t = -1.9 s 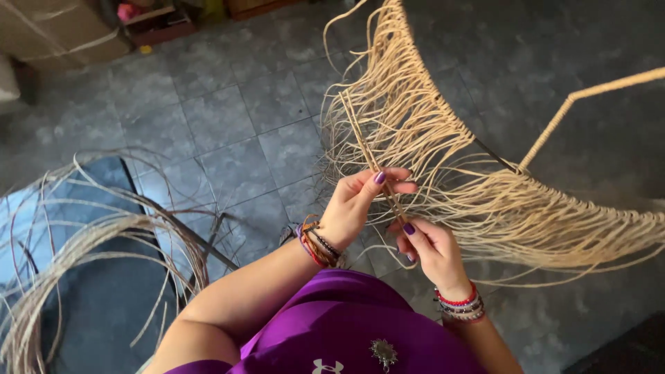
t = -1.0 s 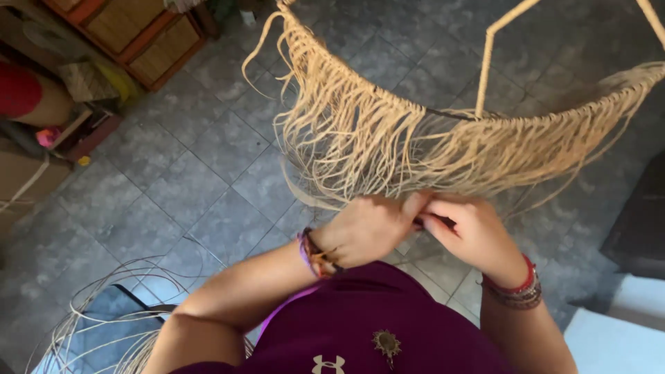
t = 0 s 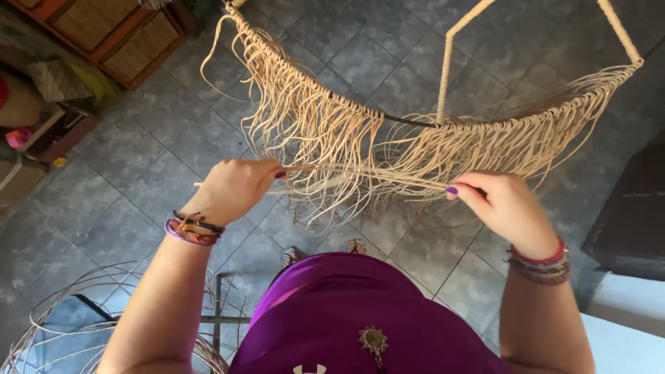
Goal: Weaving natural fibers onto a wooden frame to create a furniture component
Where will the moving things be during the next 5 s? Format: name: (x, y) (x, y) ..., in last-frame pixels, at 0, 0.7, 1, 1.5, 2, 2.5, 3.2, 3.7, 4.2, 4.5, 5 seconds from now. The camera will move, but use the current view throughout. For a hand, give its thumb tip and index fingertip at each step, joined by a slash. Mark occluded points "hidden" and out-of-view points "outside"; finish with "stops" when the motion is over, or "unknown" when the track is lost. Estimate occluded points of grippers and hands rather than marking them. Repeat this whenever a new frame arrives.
thin tan fiber strand: (353, 172) (321, 172) (307, 171) (344, 177) (384, 218) (414, 149) (412, 150) (418, 129) (423, 131) (403, 124) (403, 122)
left hand: (279, 177)/(281, 171) (259, 167)/(269, 160) (234, 156)/(244, 151) (288, 188)/(302, 165) (395, 164)/(388, 121) (414, 179)/(410, 201) (413, 114)/(408, 96) (412, 107)/(419, 102) (399, 151)/(398, 138) (295, 118)/(286, 124) (346, 93)/(340, 94)
right hand: (454, 191)/(447, 194) (410, 188)/(406, 196) (407, 199)/(396, 198) (442, 160)/(430, 158) (401, 108)/(396, 108) (414, 164)/(403, 161) (423, 153)/(420, 151) (434, 142)/(425, 133) (427, 142)/(422, 144) (420, 145)/(413, 143) (416, 149)/(403, 150)

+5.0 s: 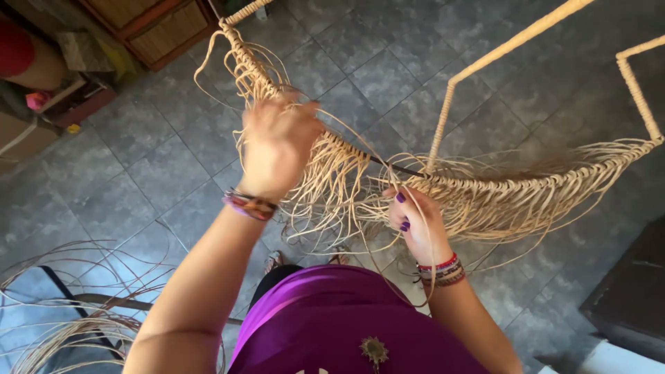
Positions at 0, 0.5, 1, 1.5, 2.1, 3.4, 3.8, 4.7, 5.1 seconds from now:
thin tan fiber strand: (387, 166) (387, 165) (391, 177) (386, 174) (381, 165) (350, 187) (359, 209) hidden hidden
left hand: (329, 127)/(322, 128) (297, 129)/(299, 121) (342, 149)/(344, 144) (347, 179)/(353, 150) (371, 83)/(362, 112) (322, 196)/(316, 223) (358, 231)/(359, 236) outside/(119, 363) outside
right hand: (398, 195)/(384, 192) (396, 198)/(382, 195) (391, 197)/(376, 197) (388, 190)/(370, 192) (388, 190)/(380, 189) (382, 190)/(375, 172) (375, 179)/(379, 176) outside outside

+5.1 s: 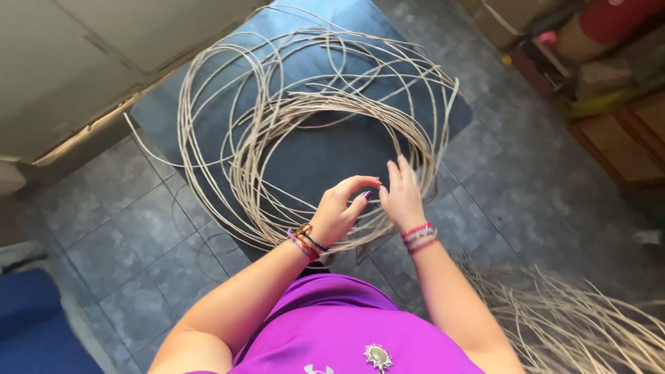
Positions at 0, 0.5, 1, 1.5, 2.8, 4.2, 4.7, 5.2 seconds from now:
thin tan fiber strand: hidden hidden (388, 126) (321, 149) (319, 198) (280, 110) (281, 107) (371, 81)
left hand: (367, 195)/(381, 183) (352, 179)/(362, 170) (359, 181)/(368, 175) (384, 164)/(418, 177) (402, 188)/(412, 170) (399, 158)/(414, 155) (380, 149)/(395, 143) (375, 138)/(396, 133)
right hand: (383, 187)/(390, 163) (385, 151)/(387, 129) (389, 130)/(391, 129) (388, 147)/(370, 145) (423, 164)/(407, 168) (436, 186)/(415, 174) (412, 183)/(401, 172) (394, 172)/(383, 162)

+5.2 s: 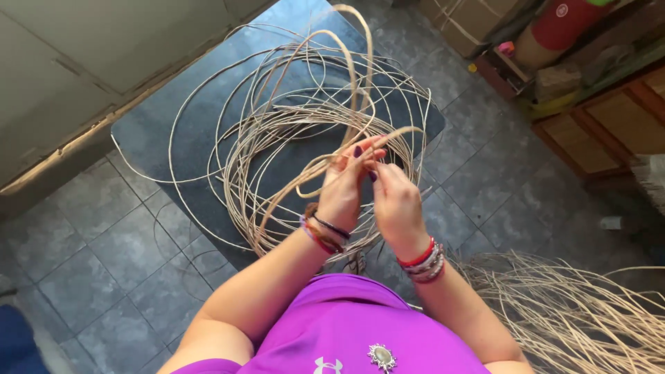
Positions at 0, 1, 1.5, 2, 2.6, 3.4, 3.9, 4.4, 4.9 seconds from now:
thin tan fiber strand: (351, 93) (330, 112) (299, 106) (242, 111) (458, 283) outside outside outside outside
left hand: (359, 146)/(378, 140) (338, 137)/(363, 143) (325, 129)/(350, 132) (354, 145)/(384, 155) (476, 311)/(493, 331) outside outside (595, 371)/outside (622, 352)/(626, 356)
right hand: (379, 176)/(368, 168) (371, 170)/(356, 163) (384, 182)/(370, 184) (399, 224)/(382, 227) (448, 312)/(431, 330) outside outside outside outside

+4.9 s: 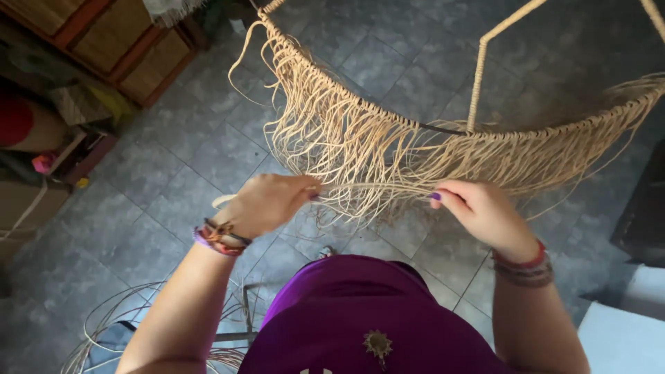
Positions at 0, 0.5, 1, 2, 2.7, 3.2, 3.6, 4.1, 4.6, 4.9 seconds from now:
thin tan fiber strand: (364, 188) (385, 171) (395, 173) (417, 134) (444, 148) (440, 139) (415, 128) (435, 140) (428, 135) (440, 140)
left hand: (319, 198)/(325, 182) (347, 171)/(362, 165) (346, 168)/(358, 160) (419, 163)/(414, 132) (442, 143)/(442, 145) (414, 100)/(432, 90) (352, 127)/(340, 145) (388, 126)/(387, 118) (355, 117)/(355, 119) (418, 126)/(413, 125)
right hand: (439, 201)/(433, 207) (443, 187)/(430, 184) (457, 192)/(449, 196) (431, 122)/(425, 122) (439, 171)/(447, 173) (447, 150)/(442, 147) (453, 149)/(445, 150) (440, 156)/(429, 155) stops

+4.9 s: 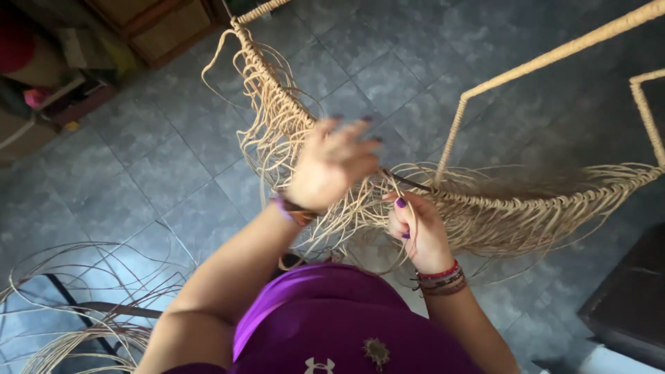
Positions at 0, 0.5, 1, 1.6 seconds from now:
thin tan fiber strand: (395, 185) (383, 175) (396, 182) (392, 194)
left hand: (373, 166)/(368, 164) (323, 149)/(327, 148) (318, 152)/(325, 148) (372, 107)/(370, 138)

